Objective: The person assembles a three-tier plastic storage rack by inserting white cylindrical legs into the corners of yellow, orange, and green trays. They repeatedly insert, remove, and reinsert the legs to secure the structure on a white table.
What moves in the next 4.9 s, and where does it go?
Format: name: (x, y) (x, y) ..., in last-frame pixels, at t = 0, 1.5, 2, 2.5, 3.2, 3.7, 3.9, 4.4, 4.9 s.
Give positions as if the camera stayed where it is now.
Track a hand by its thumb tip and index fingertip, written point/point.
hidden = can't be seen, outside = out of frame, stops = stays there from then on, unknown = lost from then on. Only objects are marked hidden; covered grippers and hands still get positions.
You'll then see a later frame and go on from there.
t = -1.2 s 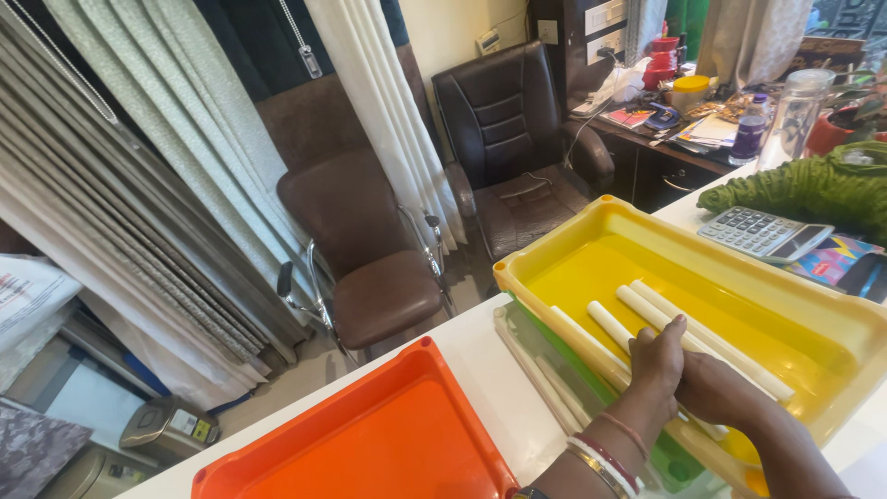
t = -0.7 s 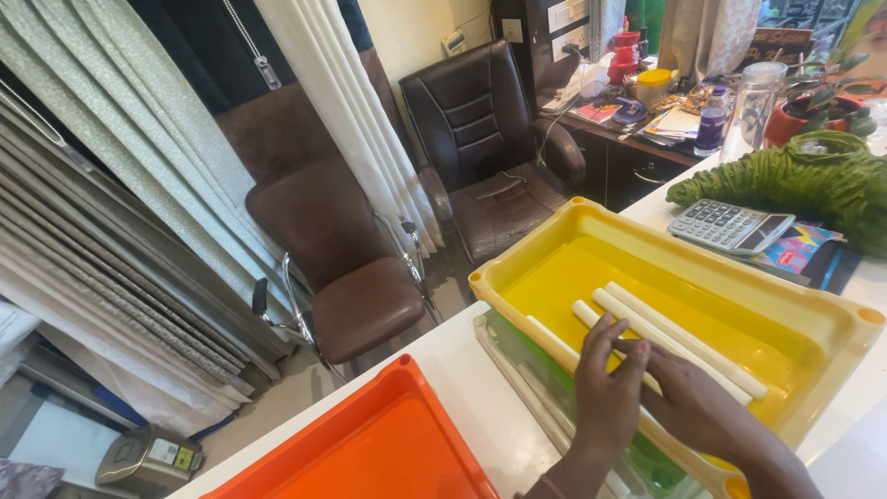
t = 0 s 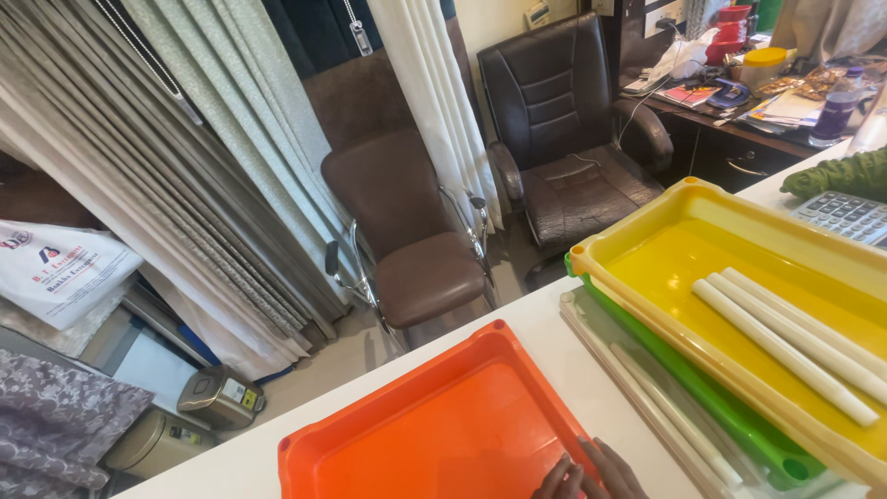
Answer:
orange plastic tray with white legs: (430, 444) (430, 444) (430, 444) (430, 444) (478, 450) (443, 475) (433, 482) outside (398, 487)
left hand: (589, 477)/(584, 457) outside outside outside outside outside outside outside (246, 489)/(269, 481)
right hand: (580, 477)/(573, 454) outside outside outside outside outside outside outside/(265, 492) outside/(246, 497)

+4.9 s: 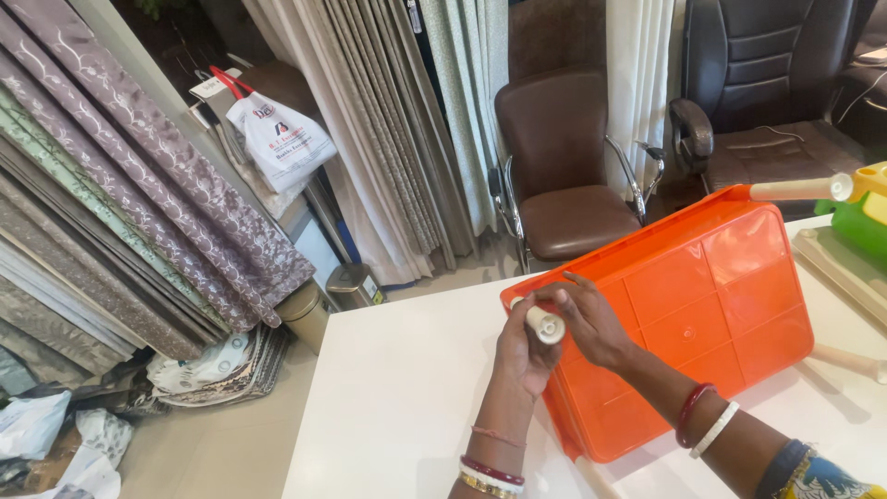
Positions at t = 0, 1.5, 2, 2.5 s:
orange plastic tray with white legs: (672, 322) (658, 321) (639, 330) (649, 345)
left hand: (529, 297)/(538, 300) (498, 350)/(532, 364) (534, 358)/(513, 341) (573, 394)/(542, 359)
right hand: (552, 296)/(535, 299) (514, 353)/(516, 340) (564, 409)/(567, 396) (575, 427)/(585, 425)

